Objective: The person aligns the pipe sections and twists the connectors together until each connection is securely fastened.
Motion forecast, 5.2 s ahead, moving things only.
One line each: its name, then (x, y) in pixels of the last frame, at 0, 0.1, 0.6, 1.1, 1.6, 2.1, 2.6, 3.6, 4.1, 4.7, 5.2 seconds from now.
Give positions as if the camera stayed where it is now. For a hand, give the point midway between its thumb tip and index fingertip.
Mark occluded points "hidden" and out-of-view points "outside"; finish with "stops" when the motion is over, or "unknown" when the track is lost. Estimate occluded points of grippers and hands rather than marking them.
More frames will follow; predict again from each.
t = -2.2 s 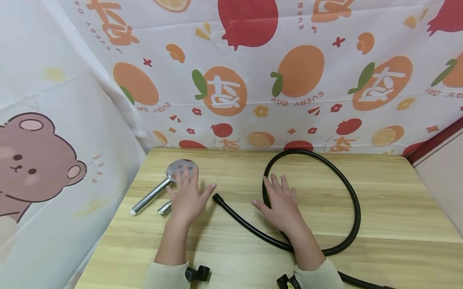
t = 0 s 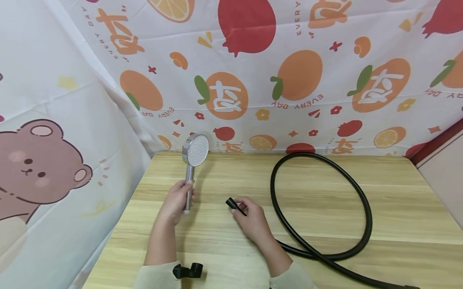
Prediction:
chrome handheld shower head: (191, 167) (195, 168) (203, 173) (202, 173) (209, 168) (212, 169) stops
left hand: (179, 182) (187, 184) (205, 181) (207, 177) (211, 176) (213, 177) stops
right hand: (220, 206) (221, 205) (227, 202) (230, 202) stops

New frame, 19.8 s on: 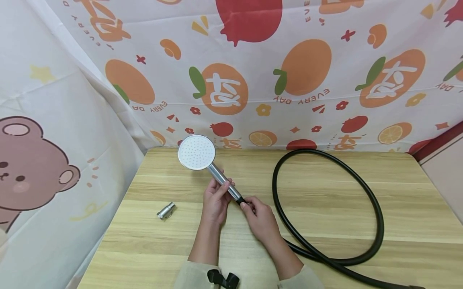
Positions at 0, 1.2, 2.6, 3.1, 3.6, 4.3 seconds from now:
chrome handheld shower head: (210, 166) (211, 167) (203, 175) stops
left hand: (214, 176) (215, 176) (209, 182) stops
right hand: (228, 203) (228, 205) (223, 209) (223, 210) (220, 212) (223, 209)

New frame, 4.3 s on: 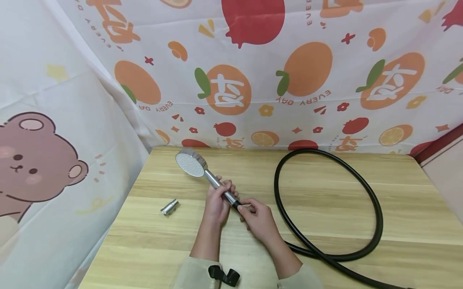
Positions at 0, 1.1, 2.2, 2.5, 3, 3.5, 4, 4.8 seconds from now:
chrome handheld shower head: (207, 173) (196, 168) stops
small metal pipe connector: (170, 207) (170, 207) (170, 207) (170, 207) (170, 207) (170, 204) (232, 199) (263, 202)
left hand: (213, 182) (204, 180) (195, 187) (180, 194) (151, 204) (159, 202) (220, 197) (253, 201)
right hand: (225, 206) (279, 234) (375, 272) (375, 260) (342, 245) (298, 214) (274, 200) (269, 210)

